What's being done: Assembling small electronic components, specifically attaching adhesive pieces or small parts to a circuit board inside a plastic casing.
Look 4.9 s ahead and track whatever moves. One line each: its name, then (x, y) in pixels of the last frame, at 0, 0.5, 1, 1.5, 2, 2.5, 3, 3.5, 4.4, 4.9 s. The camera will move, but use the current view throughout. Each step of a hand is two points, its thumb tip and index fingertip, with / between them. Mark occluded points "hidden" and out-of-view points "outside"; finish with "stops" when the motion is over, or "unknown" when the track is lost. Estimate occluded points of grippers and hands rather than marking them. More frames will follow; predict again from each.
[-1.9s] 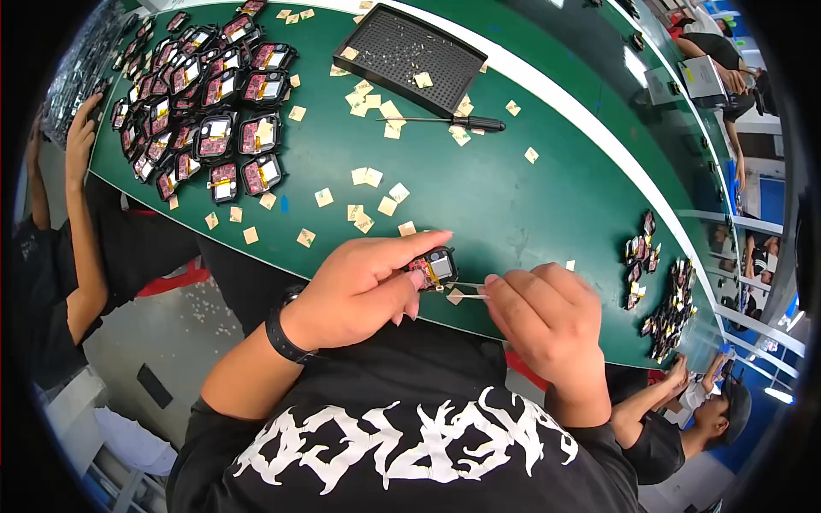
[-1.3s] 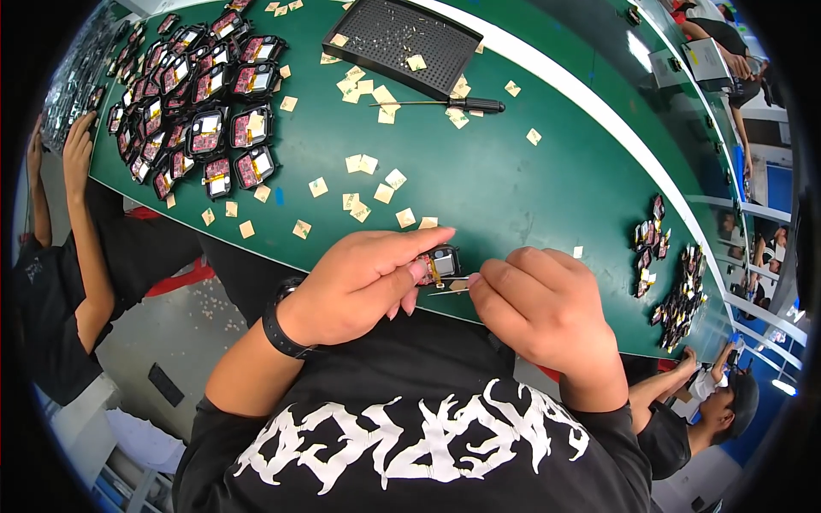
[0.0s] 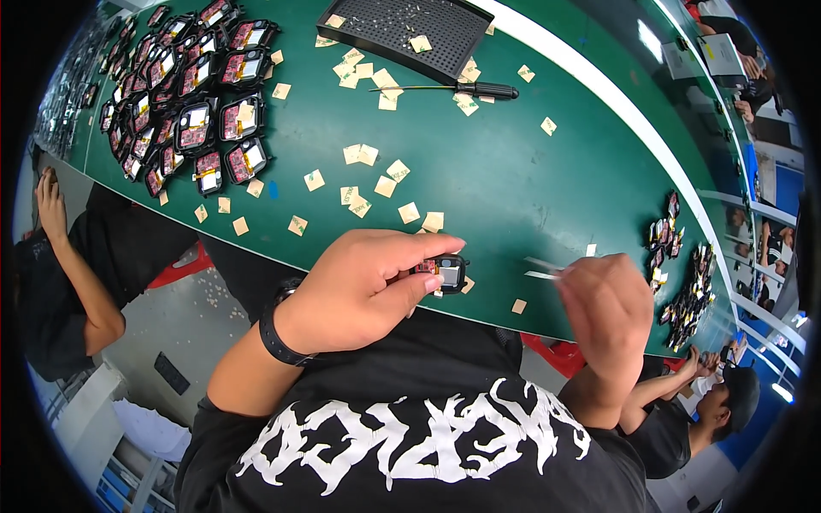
metal tweezers: (546, 269) (603, 260) (559, 278) (443, 328) (427, 333) hidden hidden hidden hidden (477, 265)
black casing with red circuit board: (441, 272) (443, 264) (447, 265) (452, 269) (454, 273) (433, 265) (171, 139) (121, 108) (103, 113) (103, 113)
black casing with red circuit board: hidden hidden hidden hidden hidden hidden (672, 186) (645, 206) (434, 261) (430, 243)
left hand: (428, 281)/(458, 242) (408, 282)/(455, 229) (414, 285)/(465, 234) (418, 290)/(471, 238) (421, 291)/(471, 252) (427, 278)/(445, 255) (161, 153)/(153, 140) (114, 110)/(108, 115) (419, 261)/(449, 224) (421, 253)/(437, 218)
right hand: (567, 284)/(575, 277) (604, 271)/(613, 265) (562, 286)/(571, 275) (464, 303)/(455, 290) (454, 306)/(459, 305) (662, 202)/(694, 197) (666, 194)/(673, 178) (637, 223)/(651, 185) (455, 294)/(467, 234) (462, 274)/(467, 278)

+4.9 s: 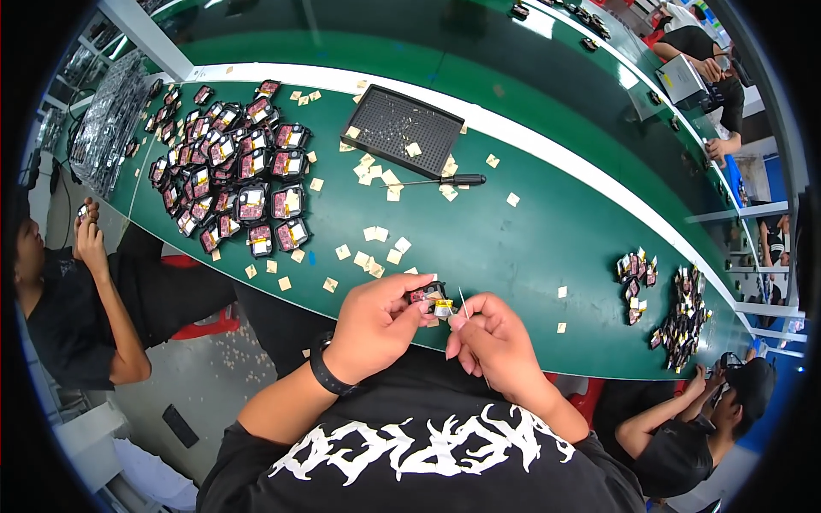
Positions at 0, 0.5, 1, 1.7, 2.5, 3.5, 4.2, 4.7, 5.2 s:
metal tweezers: (466, 312) (467, 318) (471, 312) (478, 304) hidden hidden (455, 283) (462, 290) hidden
black casing with red circuit board: (428, 298) (428, 297) (422, 293) (420, 295) (418, 296) (421, 299) (420, 298) (425, 303) (259, 240)
left hand: (422, 306)/(433, 279) (419, 306)/(427, 281) (422, 302)/(428, 280) (420, 301)/(425, 283) (412, 313)/(421, 285) (416, 313)/(435, 280) (411, 312)/(434, 279) (409, 317)/(442, 283) (273, 254)/(272, 225)
right hand: (454, 319)/(459, 323) (450, 320)/(460, 323) (453, 327)/(464, 310) (445, 306)/(446, 301) (430, 299)/(433, 293) (432, 300)/(429, 302) (435, 298)/(430, 298) (438, 307)/(430, 299) (625, 284)/(636, 260)

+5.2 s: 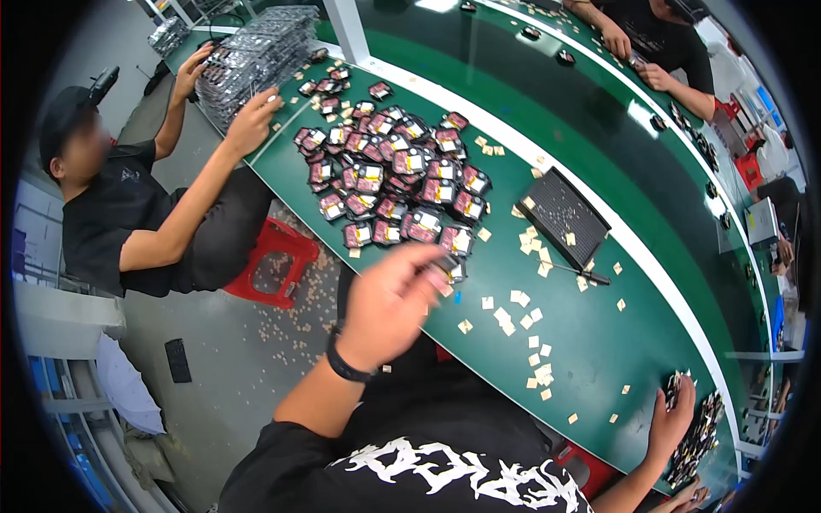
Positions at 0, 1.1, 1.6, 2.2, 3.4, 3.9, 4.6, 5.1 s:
black casing with red circuit board: (443, 265) (311, 136) stops
black casing with red circuit board: hidden hidden (567, 383) (576, 382) (506, 332) (510, 342) (508, 342) (504, 340)
black casing with red circuit board: (673, 389) (607, 370) (604, 354) (598, 374) stops
left hand: (434, 279)/(440, 253) (300, 147)/(299, 144) (285, 147)/(281, 142) (272, 149)/(272, 145) (513, 340)/(530, 329) (519, 350)/(534, 338) (516, 349)/(527, 340) (510, 335)/(527, 334)
right hand: (665, 396)/(681, 377) (594, 389)/(591, 371) (567, 393)/(577, 374) (605, 380)/(604, 349) (574, 353)/(566, 389) (550, 355)/(544, 357) (535, 369)/(531, 369) (536, 372)/(538, 367)

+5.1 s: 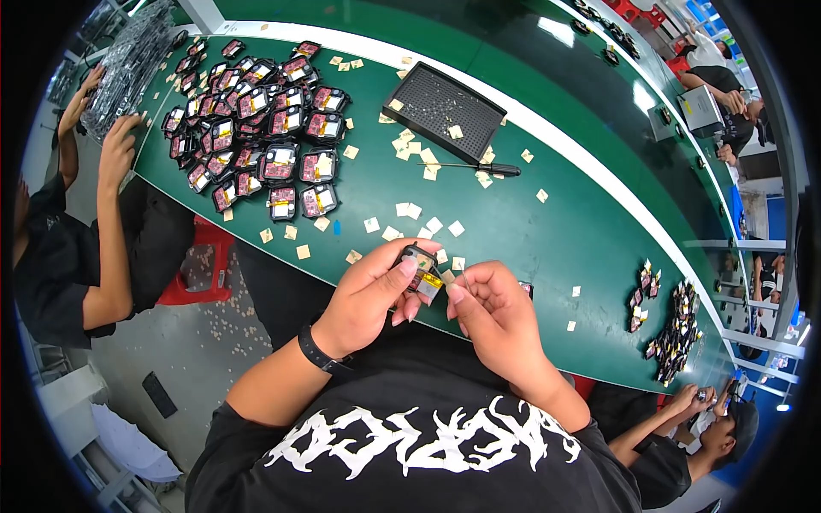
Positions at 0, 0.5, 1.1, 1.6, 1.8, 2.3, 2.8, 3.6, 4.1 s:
black casing with red circuit board: (418, 265) (428, 271) (428, 277) (432, 278) (424, 273) (423, 269) (428, 268) (429, 286) (416, 277)
left hand: (407, 258)/(434, 253) (426, 276)/(441, 263) (425, 278)/(443, 275) (425, 279)/(444, 270) (417, 273)/(441, 267) (415, 279)/(438, 260) (421, 279)/(441, 265) (424, 298)/(441, 281) (421, 294)/(442, 265)
right hand: (454, 294)/(456, 288) (453, 290)/(460, 296) (454, 296)/(463, 296) (452, 297)/(463, 297) (450, 298)/(461, 295) (438, 302)/(445, 276) (451, 283)/(449, 273) (440, 285)/(453, 284) (467, 285)/(479, 268)

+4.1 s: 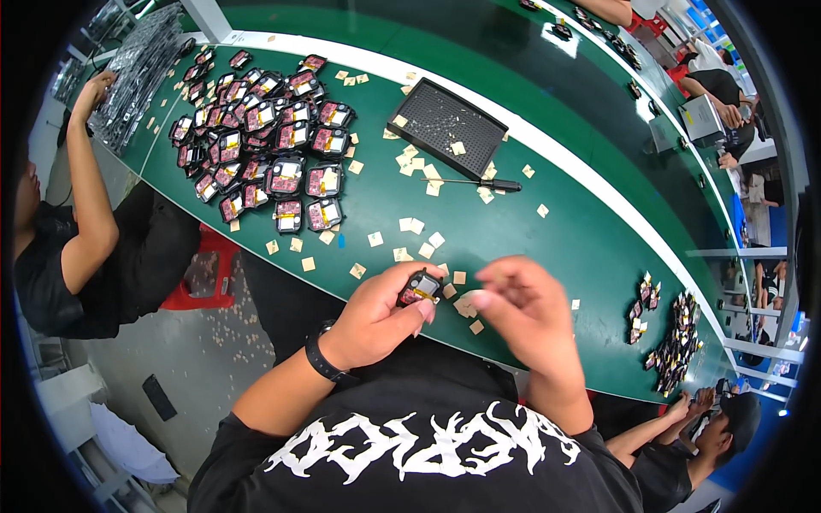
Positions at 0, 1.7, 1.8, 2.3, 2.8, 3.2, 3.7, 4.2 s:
metal tweezers: hidden hidden (499, 376) (477, 391) (473, 371) (465, 374) (458, 374) (452, 374)
black casing with red circuit board: (419, 290) (438, 331) (437, 336) (443, 344) (447, 347) (447, 352) (438, 350) (433, 349)
left hand: (424, 307)/(444, 279) (423, 343)/(458, 293) (426, 346)/(454, 302) (435, 351)/(461, 309) (421, 371)/(465, 314) (421, 377)/(467, 322) (420, 373)/(461, 324) (413, 369)/(451, 326)
right hand: (469, 299)/(481, 282) (461, 374)/(464, 335) (469, 389)/(499, 365) (493, 383)/(497, 368) (507, 376)/(505, 357) (500, 377)/(494, 360) (485, 376)/(482, 357) (486, 377)/(483, 360)

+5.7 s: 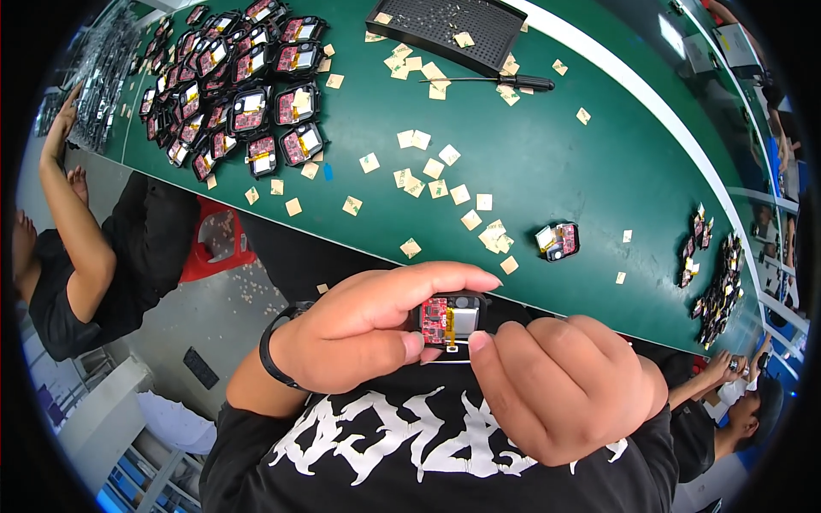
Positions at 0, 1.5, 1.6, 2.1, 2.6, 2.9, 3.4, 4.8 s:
metal tweezers: (457, 354) (451, 351) (452, 351) (459, 354) (451, 362) (448, 367) (443, 377) (453, 363)
black casing with red circuit board: (450, 319) (444, 318) (444, 319) (444, 323) (444, 326) (441, 329) (434, 337) (442, 332)
left hand: (416, 359)/(472, 285) (413, 357)/(467, 287) (416, 357)/(470, 289) (415, 346)/(474, 288) (416, 351)/(475, 293) (406, 365)/(473, 301) (403, 372)/(469, 307) (393, 347)/(461, 282)
right hand: (501, 359)/(507, 341) (496, 355)/(494, 339) (496, 356)/(494, 338) (506, 368)/(496, 340) (501, 375)/(489, 349) (497, 375)/(489, 355) (495, 382)/(480, 365) (496, 374)/(488, 352)

